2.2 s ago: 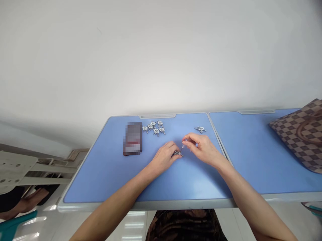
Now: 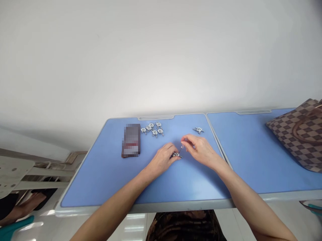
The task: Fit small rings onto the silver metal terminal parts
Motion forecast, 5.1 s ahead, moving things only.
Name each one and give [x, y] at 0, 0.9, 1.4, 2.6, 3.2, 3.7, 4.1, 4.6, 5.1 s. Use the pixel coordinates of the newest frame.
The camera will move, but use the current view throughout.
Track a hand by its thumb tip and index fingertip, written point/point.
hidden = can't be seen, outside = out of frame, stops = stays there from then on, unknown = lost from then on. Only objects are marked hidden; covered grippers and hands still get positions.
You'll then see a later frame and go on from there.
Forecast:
small thin screwdriver: [182, 147] [182, 147] [180, 147] [185, 145] [181, 152] [181, 151] [185, 146] [192, 139] [191, 139]
left hand: [180, 158]/[178, 156] [177, 157]/[180, 156] [179, 158]/[180, 156] [177, 159]/[181, 154] [178, 157]/[181, 156] [178, 157]/[180, 157] [178, 156]/[180, 157] [181, 160]/[185, 155] [181, 164]/[187, 158]
right hand: [184, 142]/[182, 144] [184, 145]/[185, 147] [181, 148]/[177, 148] [184, 140]/[185, 144] [181, 149]/[179, 152] [180, 151]/[178, 154] [174, 153]/[178, 156] [204, 129]/[200, 135] [202, 129]/[199, 135]

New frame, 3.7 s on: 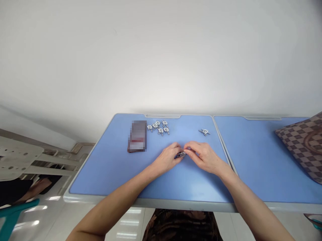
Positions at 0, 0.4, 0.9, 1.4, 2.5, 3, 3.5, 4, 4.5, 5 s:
silver metal terminal part: [181, 154] [179, 155] [186, 155] [187, 158] [181, 152] [181, 152] stops
small thin screwdriver: [187, 151] [192, 146] [200, 139] [199, 139] [188, 149] [187, 149] hidden hidden hidden hidden
left hand: [183, 156]/[185, 156] [183, 155]/[184, 156] [187, 159]/[191, 155] [187, 163]/[194, 158] [183, 156]/[185, 152] stops
right hand: [187, 150]/[184, 153] [180, 151]/[184, 155] [213, 130]/[209, 136] [211, 130]/[207, 136] [188, 146]/[185, 148] [186, 148]/[184, 150] [185, 149]/[180, 146] [185, 150]/[175, 143] [181, 147]/[177, 148] [183, 148]/[174, 142]

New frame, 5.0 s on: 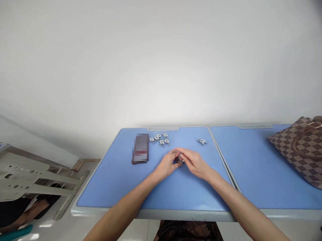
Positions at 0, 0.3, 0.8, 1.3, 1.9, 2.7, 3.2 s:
right hand: [182, 156]/[174, 151] [181, 156]/[176, 157] [179, 155]/[179, 155] [186, 149]/[184, 150] [186, 151]/[184, 151] [184, 151]/[186, 153] [187, 149]/[190, 152]

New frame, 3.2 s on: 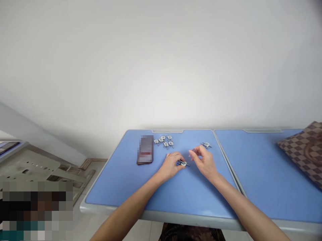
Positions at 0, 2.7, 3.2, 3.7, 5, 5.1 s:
silver metal terminal part: [183, 163] [175, 151] stops
small thin screwdriver: [191, 157] [186, 155] [185, 155] [214, 140] hidden hidden
brown checkered handbag: [308, 154] [308, 154] [308, 154] [308, 154] [280, 140] [280, 139]
right hand: [191, 151]/[194, 155] [187, 148]/[190, 150] [187, 148]/[189, 150] [221, 131]/[218, 134] [263, 120]/[269, 121] [263, 119]/[272, 115]

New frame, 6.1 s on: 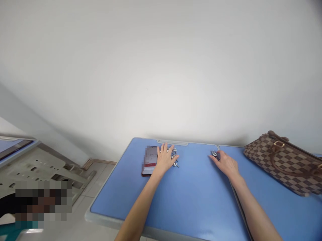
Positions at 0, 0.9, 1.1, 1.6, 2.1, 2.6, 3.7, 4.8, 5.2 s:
silver metal terminal part: [176, 163] [191, 186] [194, 184] [218, 173] [222, 170] [221, 171] [194, 180] [189, 178] [190, 178]
small thin screwdriver: hidden hidden hidden hidden hidden hidden [206, 168] [202, 171] [201, 172]
silver metal terminal part: hidden hidden hidden hidden [218, 168] [212, 163] stops
silver metal terminal part: [179, 153] [188, 161] [189, 161] [204, 160] [220, 158] stops
silver metal terminal part: hidden [190, 177] [191, 177] [217, 168] [221, 164] [218, 166] stops
silver metal terminal part: hidden [193, 172] [194, 173] [218, 162] [216, 161] stops
left hand: [178, 156]/[173, 146] [189, 195]/[185, 158] [197, 194]/[190, 161] [221, 181]/[212, 154] [221, 179]/[210, 150] [188, 167]/[191, 160] [184, 175]/[194, 173] [189, 182]/[191, 176] [190, 185]/[188, 174]
right hand: [212, 155]/[217, 154] [201, 172]/[194, 163] [203, 172]/[200, 169] [222, 164]/[219, 162] [223, 158]/[216, 150] [224, 173]/[224, 168] [207, 171]/[204, 167] [202, 169]/[201, 162] [203, 168]/[201, 163]

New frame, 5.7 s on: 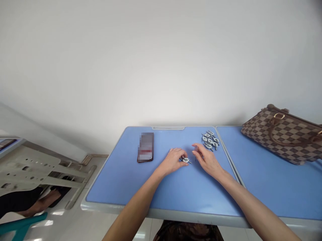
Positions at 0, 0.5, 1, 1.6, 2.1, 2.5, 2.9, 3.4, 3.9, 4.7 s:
small thin screwdriver: [198, 151] [200, 150] [196, 153] [192, 154] [192, 153] [191, 151] [193, 152] [193, 152] [191, 153] [194, 152]
right hand: [194, 152]/[191, 147] [200, 146]/[199, 147] [198, 149]/[195, 150] [195, 153]/[189, 148] [193, 151]/[188, 145] [193, 152]/[189, 146] [195, 149]/[189, 143] [195, 151]/[190, 144] [194, 151]/[193, 146] [195, 151]/[190, 142]

